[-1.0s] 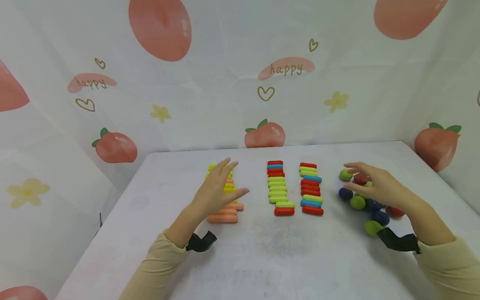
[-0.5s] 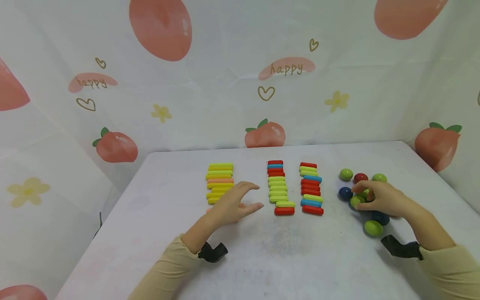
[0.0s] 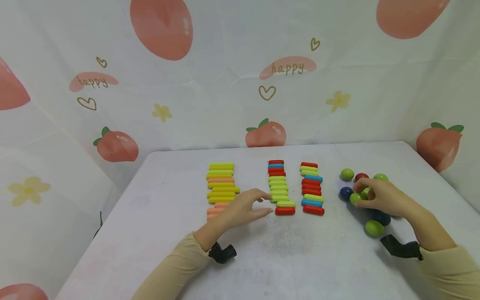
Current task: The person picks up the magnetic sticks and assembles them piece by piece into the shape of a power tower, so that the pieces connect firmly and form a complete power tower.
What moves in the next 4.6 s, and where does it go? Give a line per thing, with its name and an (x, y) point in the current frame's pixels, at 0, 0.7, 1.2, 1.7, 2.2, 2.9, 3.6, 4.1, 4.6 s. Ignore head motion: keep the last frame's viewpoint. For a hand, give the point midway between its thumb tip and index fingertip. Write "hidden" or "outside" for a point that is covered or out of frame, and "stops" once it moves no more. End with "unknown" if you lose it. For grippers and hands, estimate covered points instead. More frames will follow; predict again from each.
short red magnetic stick: (285, 211) (285, 211) (286, 206) (284, 209) (268, 222) (263, 218) (270, 219) (283, 229) (278, 221)
green magnetic ball: (356, 199) (329, 195) (314, 200) (297, 201) (279, 206) (266, 200) (266, 200) (270, 219) (262, 215)
short lime-green magnetic stick: (286, 204) (286, 204) hidden hidden hidden (286, 205) (283, 201) (283, 206) (272, 201)
left hand: (270, 208) (283, 216) (282, 212) (282, 212) (278, 208) (264, 202) (266, 202) (277, 214) (268, 208)
right hand: (354, 201) (328, 197) (313, 202) (297, 203) (284, 204) (289, 208) (289, 204) (290, 203) (337, 186)

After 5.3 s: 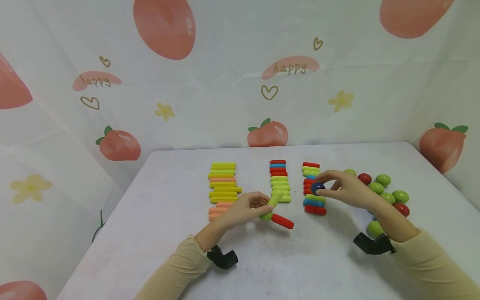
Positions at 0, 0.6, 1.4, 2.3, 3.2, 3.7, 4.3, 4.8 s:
short red magnetic stick: (282, 222) (287, 225) (285, 231) stops
green magnetic ball: (266, 215) (271, 224) (270, 239) (268, 238) (277, 243) stops
short lime-green magnetic stick: (275, 200) (279, 209) (270, 221) (266, 220) (269, 226) stops
dark blue magnetic ball: (317, 188) (287, 194) (270, 201) (263, 201) (260, 206) (255, 208) stops
short lime-green magnetic stick: (283, 199) (283, 199) (283, 199) (281, 200) (278, 203) (271, 204) stops
green magnetic ball: (367, 195) (367, 195) (367, 195) (367, 195) (367, 195) (367, 195) (365, 193) (329, 188)
right hand: (316, 188) (287, 195) (282, 195) (284, 203) (287, 202) (341, 184) (362, 192) (327, 188)

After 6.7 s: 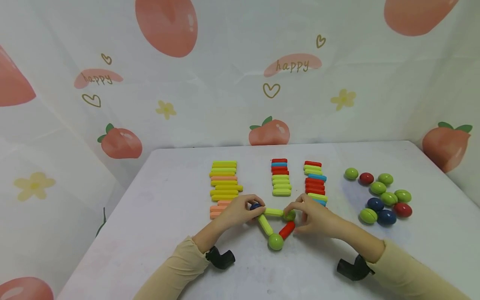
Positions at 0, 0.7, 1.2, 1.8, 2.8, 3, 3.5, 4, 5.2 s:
green magnetic ball: (275, 242) (287, 242) (288, 243) (288, 241) stops
dark blue magnetic ball: (255, 208) (258, 217) (260, 217) (259, 217) (260, 216) stops
short lime-green magnetic stick: (282, 193) (282, 193) (282, 193) (282, 193) (282, 193) (282, 193) (277, 193) (264, 204) (260, 205)
left hand: (263, 211) (261, 221) (262, 221) (260, 221) (261, 218) (261, 218) (261, 216) stops
right hand: (288, 226) (286, 231) (284, 231) (285, 225) (286, 196) (287, 197) (282, 195) (262, 202) (313, 212)

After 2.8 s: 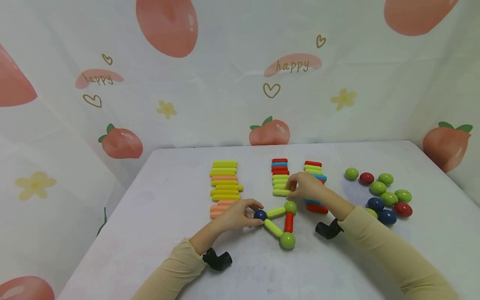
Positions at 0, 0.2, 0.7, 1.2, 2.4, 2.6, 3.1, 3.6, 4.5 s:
short lime-green magnetic stick: (282, 193) (282, 193) (277, 193) (264, 203) (261, 205) stops
short red magnetic stick: (317, 209) (317, 209) (317, 209) hidden (314, 208) (314, 210) (306, 197) (293, 199) (293, 198)
right hand: (286, 195) (287, 196) (283, 195) (263, 202) (313, 212) (313, 215) (305, 202) (293, 201) (312, 207)

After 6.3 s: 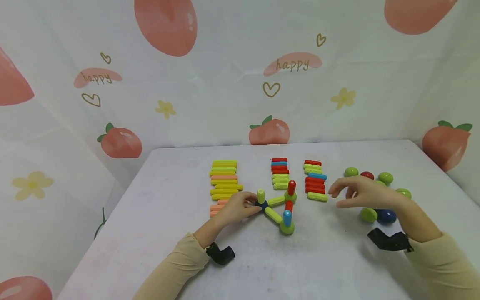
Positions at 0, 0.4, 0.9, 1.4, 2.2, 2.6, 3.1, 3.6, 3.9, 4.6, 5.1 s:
green magnetic ball: (368, 215) (368, 215) (366, 214) (320, 185) (266, 186) (261, 187) stops
green magnetic ball: (351, 172) (351, 172) (351, 172) (351, 172) (351, 172) (351, 172) (351, 172) (351, 172) (350, 172) (327, 165) (296, 176)
right hand: (333, 202) (363, 210) (361, 213) (320, 186) (266, 186) (261, 187) (296, 172) (348, 161) (349, 168) (326, 162) (296, 175)

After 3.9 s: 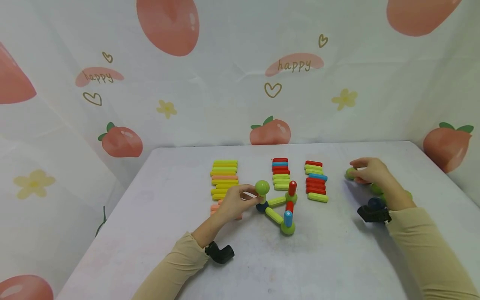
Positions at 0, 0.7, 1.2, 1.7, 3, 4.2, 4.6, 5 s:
green magnetic ball: (351, 173) (328, 166) (297, 177) (295, 179) stops
red magnetic ball: (361, 181) (361, 181) (361, 181) (361, 181) (366, 179) (298, 202) (290, 209) (297, 212)
right hand: (350, 169) (327, 163) (297, 175) (293, 178) (366, 175) (297, 202) (290, 210) (296, 212)

